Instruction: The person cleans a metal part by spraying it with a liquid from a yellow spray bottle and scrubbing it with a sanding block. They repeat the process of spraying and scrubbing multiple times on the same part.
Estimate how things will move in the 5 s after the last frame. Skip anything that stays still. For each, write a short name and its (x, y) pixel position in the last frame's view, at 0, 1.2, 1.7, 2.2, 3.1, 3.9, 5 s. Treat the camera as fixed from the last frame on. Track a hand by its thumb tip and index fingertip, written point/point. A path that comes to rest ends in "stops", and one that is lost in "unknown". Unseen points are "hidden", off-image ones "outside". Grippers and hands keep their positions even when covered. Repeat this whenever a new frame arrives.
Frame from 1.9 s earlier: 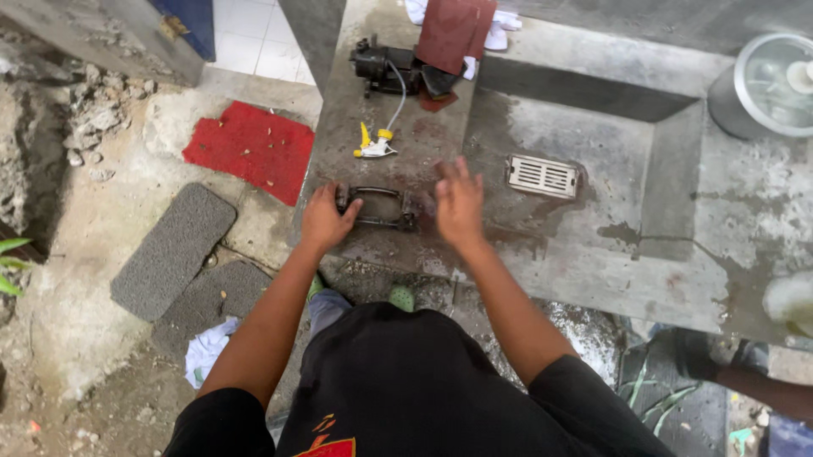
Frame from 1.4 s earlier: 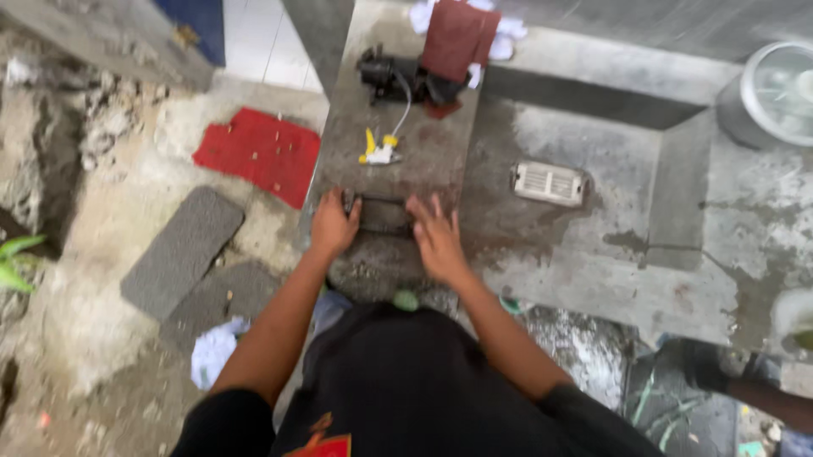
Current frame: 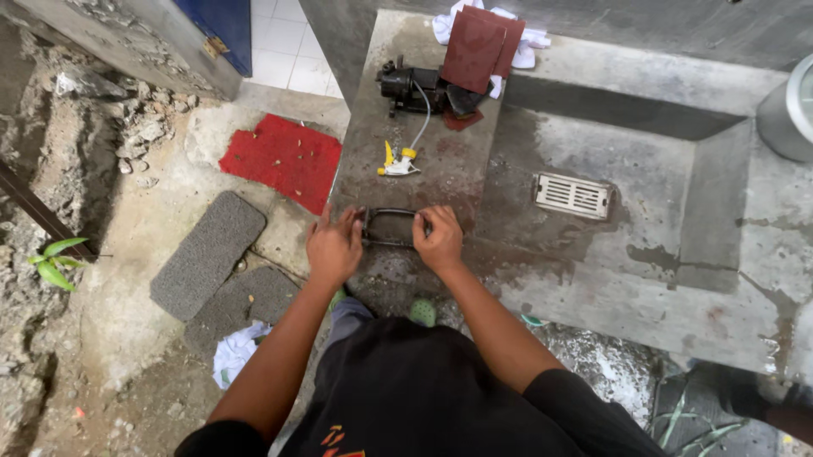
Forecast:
black metal bracket: (389, 227) (397, 229) (397, 229) (397, 229) (404, 229) (426, 237) (428, 242)
yellow bottle: outside outside outside outside (613, 164) (434, 175) (439, 175)
white and yellow spray trigger head: (398, 165) (398, 165) (398, 165) (398, 165) (398, 165) (398, 165) (470, 73)
small reddish sandpaper piece: (428, 227) (464, 234) stops
left hand: (359, 222)/(357, 208) (359, 223)/(358, 208) (357, 226)/(355, 212) (356, 226)/(355, 213) (377, 202)/(372, 188) (398, 222)/(396, 194) (432, 178)/(421, 149)
right hand: (418, 215)/(420, 216) (691, 269)/(741, 275) unknown

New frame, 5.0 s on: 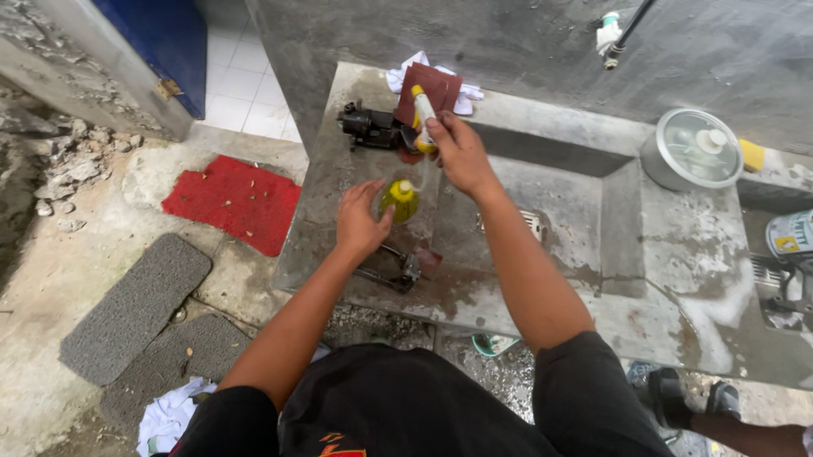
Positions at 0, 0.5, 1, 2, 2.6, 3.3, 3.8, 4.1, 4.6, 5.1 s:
yellow bottle: (399, 202) (400, 202) (399, 194) (439, 218) (442, 210) (440, 207) (426, 207) (434, 205) (432, 234) (441, 218)
white and yellow spray trigger head: (423, 118) (404, 134) (408, 168) (455, 153) (460, 145) (453, 132) (439, 137) (440, 130) (444, 139) (464, 127)
left hand: (391, 208)/(381, 182) (403, 203)/(391, 178) (422, 217)/(393, 174) (448, 236)/(428, 179) (454, 232)/(429, 165) (449, 229)/(426, 171) (437, 229)/(414, 172) (445, 228)/(420, 172) (412, 246)/(435, 191) (443, 236)/(436, 170)
right hand: (432, 122)/(425, 126) (396, 137)/(392, 140) (393, 187)/(405, 166) (428, 197)/(452, 167) (422, 184)/(446, 157) (439, 180)/(453, 156) (423, 183)/(435, 152) (433, 170)/(443, 157) (443, 180)/(420, 166) (459, 175)/(434, 145)

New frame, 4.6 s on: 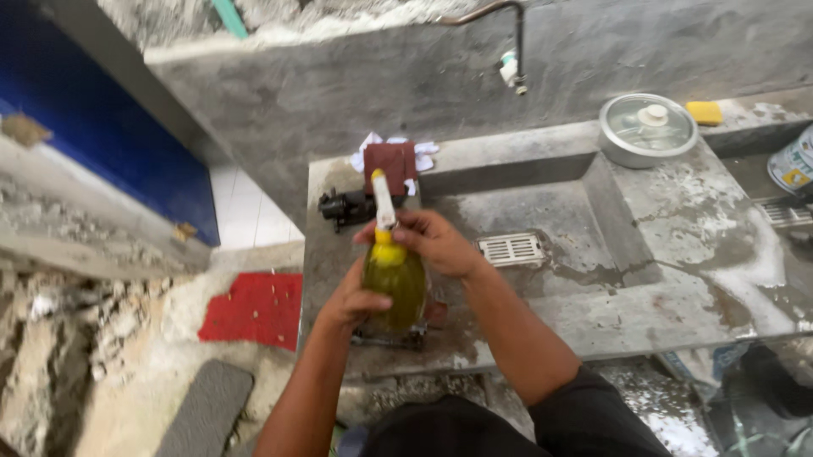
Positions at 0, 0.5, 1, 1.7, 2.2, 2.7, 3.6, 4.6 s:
black metal bracket: (391, 338) (391, 338) (391, 338) (391, 338) (390, 326) (400, 293) stops
yellow bottle: (394, 284) (400, 267) (387, 263) (443, 302) (472, 351) (465, 350) hidden (457, 351)
white and yellow spray trigger head: (382, 203) (393, 189) (387, 196) (448, 239) (449, 316) (440, 313) (431, 307) (438, 311)
left hand: (390, 301)/(403, 247) (414, 284)/(396, 230) (414, 278)/(372, 240) (394, 304)/(371, 279) (371, 308)/(346, 291) (402, 283)/(400, 249) (414, 271)/(392, 255) (402, 256)/(386, 253)
right hand: (393, 236)/(372, 231) (403, 228)/(377, 211) (389, 236)/(376, 225) (452, 253)/(436, 235) (449, 329)/(446, 306) (443, 327)/(441, 306) (430, 318)/(428, 288) (430, 321)/(432, 291)

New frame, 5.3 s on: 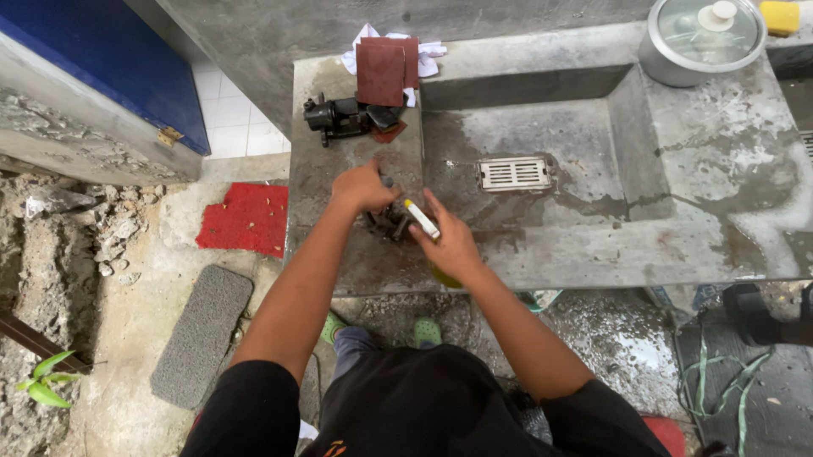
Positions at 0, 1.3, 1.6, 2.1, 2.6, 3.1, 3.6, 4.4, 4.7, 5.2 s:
black metal bracket: (385, 213) (388, 216) (389, 216) (387, 174) (391, 172) (390, 176) stops
white and yellow spray trigger head: (422, 220) (420, 235) (427, 236) (416, 232) (411, 226) (421, 224) (415, 214) (411, 201) stops
left hand: (399, 190)/(376, 162) (399, 194)/(384, 173) (397, 194)/(390, 172) (382, 170)/(376, 126) (394, 159)/(375, 139) (387, 154)/(372, 137) (383, 161)/(363, 148) (375, 145)/(336, 138) (371, 145)/(334, 142) (371, 145)/(341, 143)
right hand: (413, 230)/(426, 191) (410, 240)/(419, 192) (416, 241)/(430, 194) (406, 237)/(414, 191) (404, 232)/(411, 187) (411, 231)/(420, 187) (407, 220)/(423, 173) (404, 209)/(422, 164) stops

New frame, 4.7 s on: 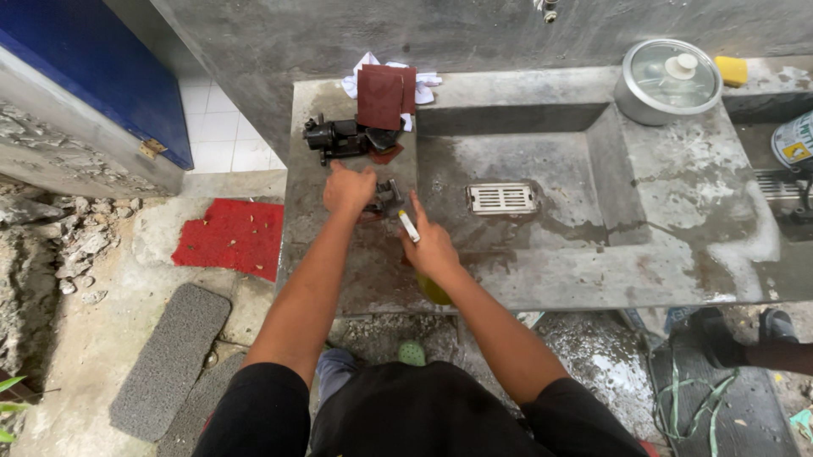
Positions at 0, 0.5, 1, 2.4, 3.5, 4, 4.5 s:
white and yellow spray trigger head: (408, 226) (403, 226) (416, 238) (420, 242) (425, 249) (423, 254) (416, 245)
left hand: (370, 167)/(334, 163) (371, 167)/(340, 164) (386, 163)/(383, 163) (391, 176)/(378, 159) (390, 176)/(384, 163) (394, 192)/(384, 162) (380, 151)/(383, 153)
right hand: (401, 232)/(417, 189) (397, 234)/(415, 190) (407, 243)/(418, 201) (407, 247)/(423, 201) (414, 249)/(425, 209) (414, 253)/(422, 215) (405, 251)/(418, 207)

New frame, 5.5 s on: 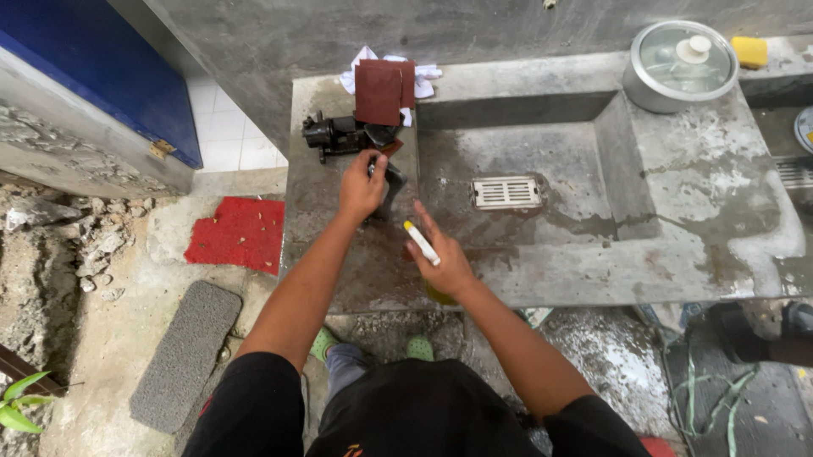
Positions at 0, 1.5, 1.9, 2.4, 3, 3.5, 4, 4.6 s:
black metal bracket: (386, 188) (384, 183) (378, 188) (386, 203) (362, 200) (355, 201) (332, 213) (330, 220)
yellow bottle: (440, 291) (440, 288) (439, 289) (436, 291) (430, 291) (426, 288) (475, 283) (564, 298)
white and yellow spray trigger head: (422, 244) (421, 241) (427, 247) (414, 251) (405, 242) (397, 238) (514, 254) (607, 288)
left hand: (387, 151)/(381, 150) (399, 192)/(369, 163) (389, 190)/(372, 162) (383, 183)/(365, 161) (362, 196)/(325, 177) (362, 216)/(322, 188) (344, 223)/(310, 190) (338, 233)/(310, 192)
right hand: (412, 247)/(423, 204) (411, 246)/(421, 202) (413, 247)/(424, 208) (405, 254)/(417, 208) (397, 246)/(411, 200) (391, 243)/(403, 193) (499, 255)/(533, 218) (581, 318)/(636, 322)

